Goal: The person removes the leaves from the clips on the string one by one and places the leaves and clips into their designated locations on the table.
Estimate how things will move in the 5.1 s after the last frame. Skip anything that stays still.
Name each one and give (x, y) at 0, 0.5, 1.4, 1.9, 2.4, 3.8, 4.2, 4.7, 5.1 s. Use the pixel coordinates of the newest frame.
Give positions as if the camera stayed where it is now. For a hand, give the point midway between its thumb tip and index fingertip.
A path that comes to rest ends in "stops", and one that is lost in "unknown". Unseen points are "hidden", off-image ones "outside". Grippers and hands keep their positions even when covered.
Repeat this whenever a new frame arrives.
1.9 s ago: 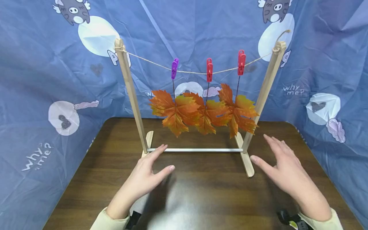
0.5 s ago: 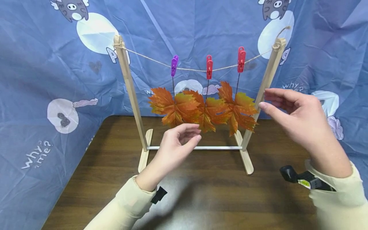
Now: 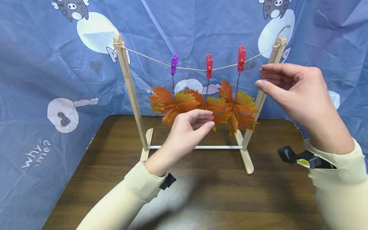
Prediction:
orange maple leaf: (237, 108) (237, 108) (237, 108) (239, 111) (242, 108) (241, 115) (242, 121) (244, 128) (246, 139)
red clothespin: (241, 59) (241, 59) (241, 59) (242, 60) (242, 60) (242, 55) (245, 48) (253, 47) (261, 53)
left hand: (211, 119) (219, 104) (233, 86) (236, 79) (239, 79) (239, 85) (242, 88) (246, 97) (248, 108)
right hand: (253, 79) (248, 61) (236, 52) (236, 52) (233, 54) (235, 46) (242, 38) (250, 38) (257, 50)

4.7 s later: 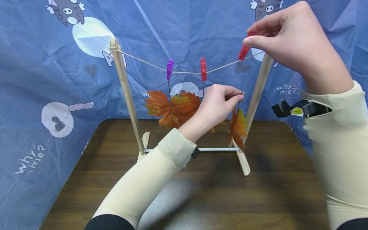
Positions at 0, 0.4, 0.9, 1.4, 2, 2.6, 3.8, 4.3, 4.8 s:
orange maple leaf: (238, 128) (241, 138) (239, 155) (228, 173) (210, 184) (188, 191) (166, 200) (161, 203) (162, 205)
red clothespin: (245, 50) (252, 55) (254, 76) (248, 97) (247, 116) (237, 133) (225, 153) (222, 158) (220, 160)
left hand: (239, 98) (242, 108) (242, 125) (233, 143) (217, 152) (199, 157) (179, 167) (176, 171) (175, 174)
right hand: (242, 42) (248, 53) (251, 76) (244, 97) (242, 116) (234, 132) (224, 153) (220, 156) (219, 159)

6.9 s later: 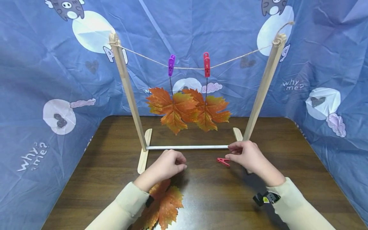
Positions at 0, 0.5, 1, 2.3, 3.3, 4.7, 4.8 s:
left hand: (184, 162) (188, 152) (189, 142) (194, 105) (200, 87) (207, 88) (207, 89)
right hand: (223, 150) (224, 140) (227, 129) (224, 92) (213, 65) (201, 65) (201, 63)

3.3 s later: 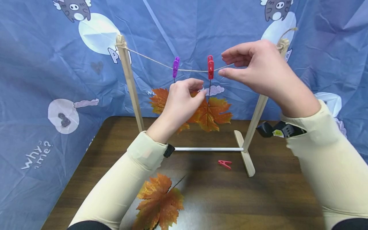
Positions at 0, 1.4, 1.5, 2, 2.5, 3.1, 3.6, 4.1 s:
orange maple leaf: (210, 111) (210, 113) (210, 116) (210, 121) (207, 124) (207, 127) (207, 136) (206, 146)
red clothespin: (210, 67) (212, 69) (212, 69) (214, 66) (215, 59) (221, 53) (230, 62) (234, 80)
left hand: (203, 89) (210, 91) (210, 91) (210, 93) (211, 97) (215, 102) (217, 113) (217, 123)
right hand: (217, 68) (205, 67) (205, 66) (208, 58) (211, 51) (219, 47) (226, 62) (230, 83)

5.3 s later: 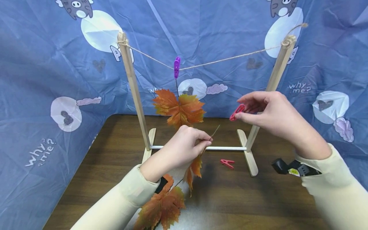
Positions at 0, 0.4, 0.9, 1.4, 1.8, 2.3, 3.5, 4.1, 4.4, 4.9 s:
orange maple leaf: (194, 169) (187, 177) (178, 185) (169, 193) (165, 196) (163, 198) (166, 202) (167, 202) (162, 202) (162, 202)
red clothespin: (237, 112) (234, 120) (231, 129) (230, 139) (229, 147) (225, 159) (226, 171) stops
left hand: (209, 141) (203, 148) (193, 153) (184, 158) (178, 158) (170, 161) (172, 169) (173, 171) (174, 168) (177, 156)
right hand: (232, 112) (230, 120) (228, 129) (229, 139) (227, 145) (224, 157) (226, 171) (226, 171) (224, 167) (222, 156)

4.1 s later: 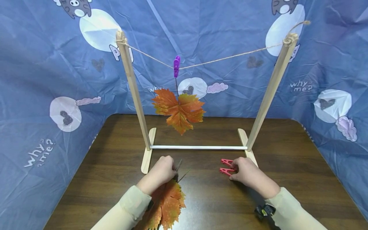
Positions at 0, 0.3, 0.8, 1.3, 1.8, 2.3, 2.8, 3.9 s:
left hand: (173, 171) (174, 168) (177, 156) (174, 145) (172, 137) (169, 129) (165, 116) (165, 89)
right hand: (226, 171) (224, 167) (222, 156) (224, 143) (218, 134) (211, 125) (204, 113) (194, 76)

